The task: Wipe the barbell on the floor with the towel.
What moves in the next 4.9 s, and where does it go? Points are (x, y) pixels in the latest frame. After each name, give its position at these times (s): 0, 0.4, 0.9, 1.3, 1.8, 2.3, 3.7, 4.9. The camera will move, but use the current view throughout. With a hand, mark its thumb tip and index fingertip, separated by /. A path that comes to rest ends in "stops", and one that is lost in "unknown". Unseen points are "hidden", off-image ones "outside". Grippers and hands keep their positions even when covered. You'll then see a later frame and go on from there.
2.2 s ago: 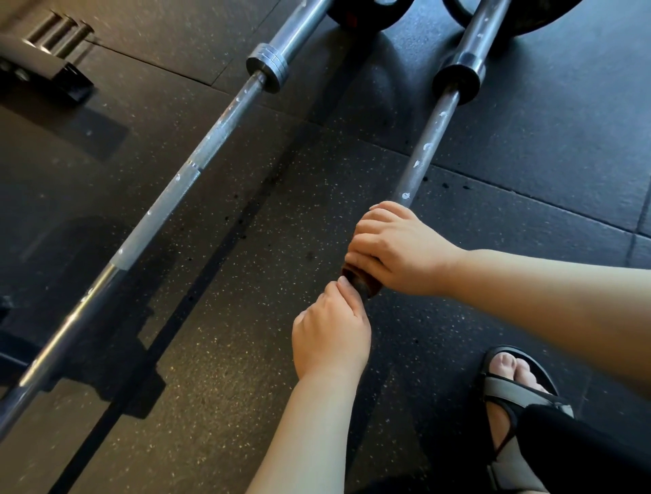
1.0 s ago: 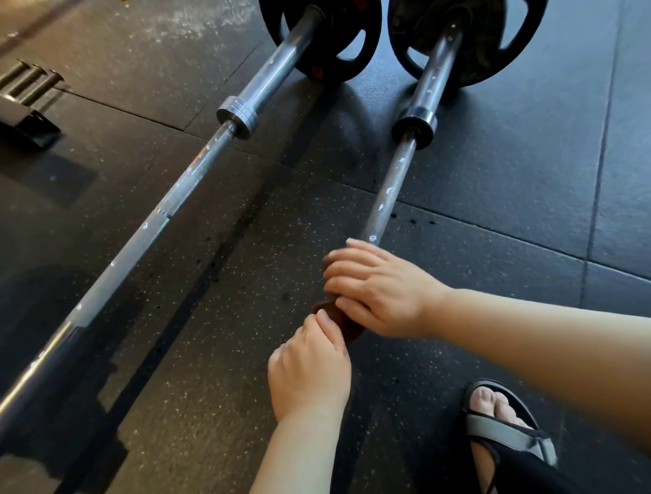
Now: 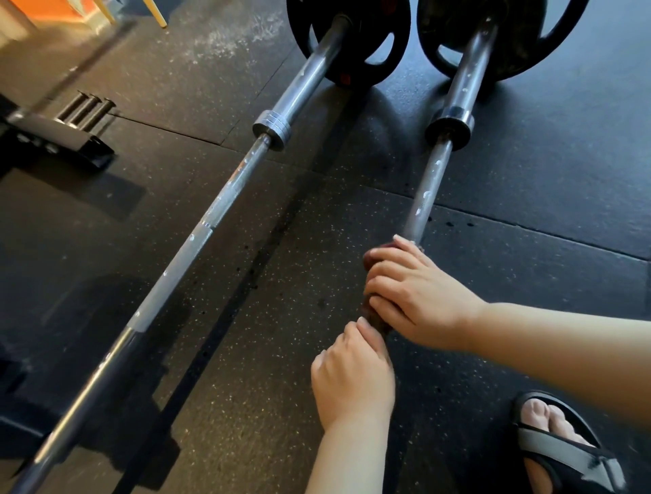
dark brown towel: (377, 282) (374, 283) (371, 288) (370, 284) (374, 288) (385, 292) (397, 278) (402, 240)
left hand: (364, 320)/(375, 344) (363, 321)/(369, 333) (363, 313)/(375, 331) (368, 314)/(377, 334) (367, 314)/(376, 335) (365, 311)/(374, 331) (371, 273)/(370, 293) (372, 272)/(375, 293)
right hand: (370, 299)/(367, 298) (367, 313)/(361, 311) (372, 313)/(362, 308) (372, 311)/(363, 307) (377, 306)/(367, 302) (381, 290)/(376, 283) (382, 262)/(386, 263) (405, 231)/(395, 230)

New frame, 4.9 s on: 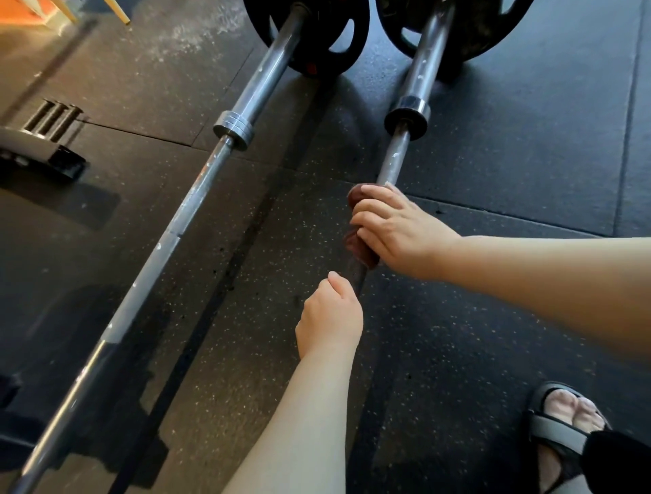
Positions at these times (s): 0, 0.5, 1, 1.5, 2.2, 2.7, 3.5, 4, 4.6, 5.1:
dark brown towel: (361, 236) (365, 241) (354, 272) (363, 279) (360, 268) (364, 257) (366, 254) (365, 246) (363, 252) (366, 242)
left hand: (333, 271)/(342, 289) (331, 271)/(345, 297) (335, 273)/(343, 295) (334, 267)/(342, 288) (345, 257)/(350, 279) (351, 251)/(353, 266) (353, 249)/(356, 269) (355, 249)/(361, 269) (352, 245)/(361, 264) (352, 246)/(361, 269)
right hand: (361, 228)/(356, 226) (356, 242)/(353, 243) (344, 264)/(343, 265) (348, 258)/(342, 259) (351, 252)/(346, 250) (358, 241)/(349, 236) (359, 235)/(353, 233) (359, 229)/(351, 230) (358, 243)/(347, 242) (363, 222)/(357, 215)

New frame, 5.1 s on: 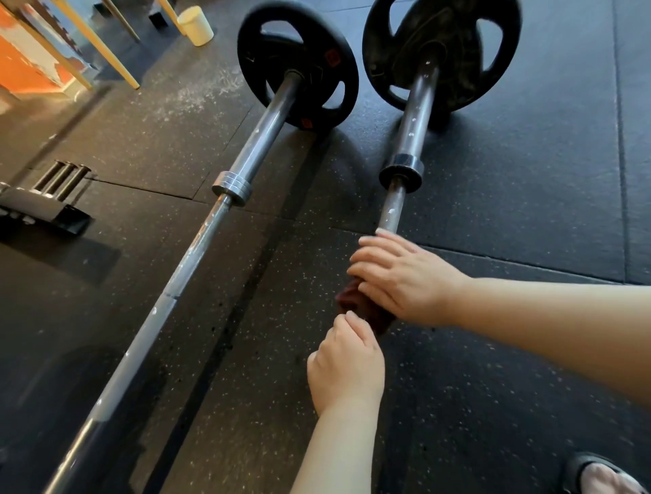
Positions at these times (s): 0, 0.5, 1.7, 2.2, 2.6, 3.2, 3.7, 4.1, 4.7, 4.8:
dark brown towel: (367, 303) (370, 291) (372, 268) (382, 240) (373, 269) (365, 299) (362, 338) (353, 325) (358, 381) (359, 351)
left hand: (353, 309)/(364, 332) (353, 309)/(362, 329) (353, 307)/(363, 331) (353, 307)/(364, 331) (350, 306)/(361, 328) (344, 338)/(352, 361) (337, 344)/(350, 362) (338, 342)/(351, 360) (322, 369)/(333, 384) (323, 367)/(334, 382)
right hand: (363, 284)/(356, 273) (360, 271)/(361, 268) (364, 256)/(364, 255) (369, 222)/(373, 224) (364, 254)/(365, 252) (353, 293)/(358, 291) (349, 328)/(349, 320) (353, 337)/(348, 323) (341, 368)/(341, 357) (349, 337)/(346, 325)

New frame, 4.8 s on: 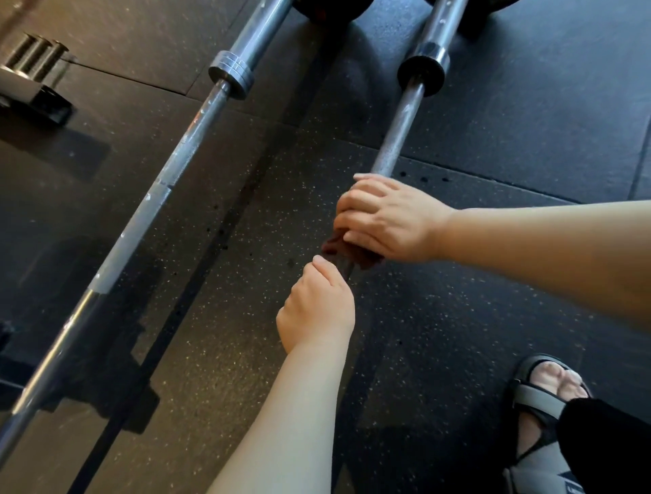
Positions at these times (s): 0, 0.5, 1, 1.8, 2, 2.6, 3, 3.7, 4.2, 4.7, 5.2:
dark brown towel: (353, 247) (350, 233) (359, 210) (370, 197) (370, 209) (388, 154) (392, 143) (383, 166) (374, 192) (386, 165) (383, 171)
left hand: (317, 256)/(325, 276) (317, 253)/(330, 278) (322, 249)/(332, 271) (344, 222)/(352, 251) (350, 208)/(354, 232) (348, 205)/(353, 229) (351, 204)/(355, 226) (351, 202)/(357, 226) (350, 205)/(354, 229) (365, 210)/(357, 226) (349, 203)/(359, 228)
right hand: (345, 231)/(343, 224) (342, 220)/(347, 219) (352, 196)/(357, 199) (362, 177)/(363, 180) (361, 191)/(356, 193) (376, 129)/(379, 139) (382, 116)/(386, 123) (375, 143)/(376, 151) (366, 169)/(367, 175) (378, 143)/(374, 147) (376, 150)/(373, 155)

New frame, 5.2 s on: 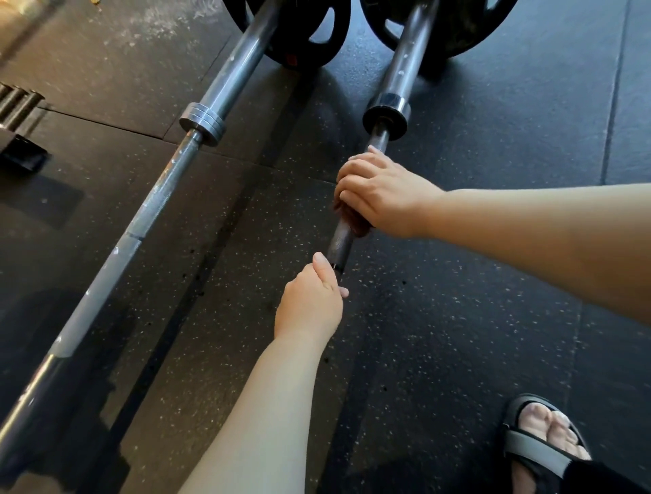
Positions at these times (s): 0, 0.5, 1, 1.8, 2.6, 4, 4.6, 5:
dark brown towel: (354, 216) (351, 216) (346, 212) (351, 215) (350, 225) (340, 225) (357, 219) (360, 190)
left hand: (321, 252)/(333, 273) (327, 256)/(332, 277) (329, 258)/(334, 280) (327, 258)/(332, 279) (328, 257)/(333, 275) (339, 246)/(334, 257) (342, 246)/(334, 255) (360, 185)/(354, 205)
right hand: (344, 198)/(344, 200) (338, 196)/(345, 199) (338, 211)/(339, 212) (344, 197)/(344, 198) (341, 206)/(340, 206) (333, 235)/(333, 236) (350, 197)/(343, 197) (358, 175)/(350, 175)

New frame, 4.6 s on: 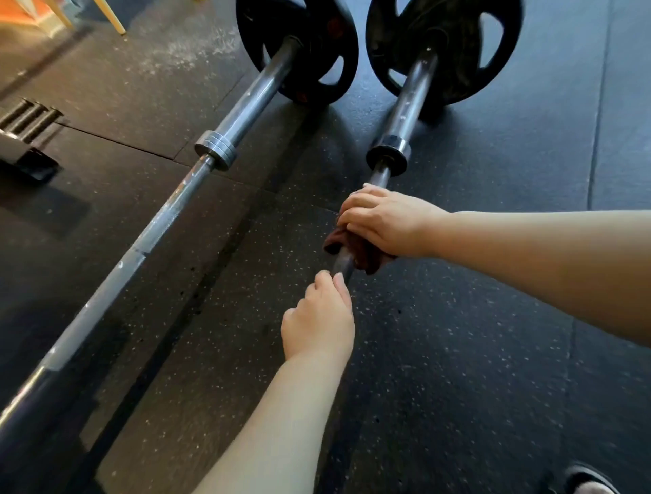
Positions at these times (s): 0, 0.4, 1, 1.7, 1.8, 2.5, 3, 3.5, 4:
dark brown towel: (357, 247) (361, 220) (366, 209) (370, 218) (368, 208) (375, 217) (371, 214) (399, 145) (387, 128)
left hand: (343, 272)/(333, 280) (362, 216)/(355, 233) (366, 200)/(366, 211) (366, 214)/(361, 225) (368, 214)/(358, 218) (368, 216)/(355, 219) (380, 198)/(364, 196) (403, 146)/(367, 129) (405, 138)/(386, 129)
right hand: (352, 226)/(345, 225) (360, 206)/(352, 206) (366, 204)/(353, 195) (364, 205)/(348, 201) (361, 195)/(349, 190) (343, 193)/(359, 201) (347, 186)/(357, 192) (387, 101)/(387, 119) (401, 118)/(390, 119)

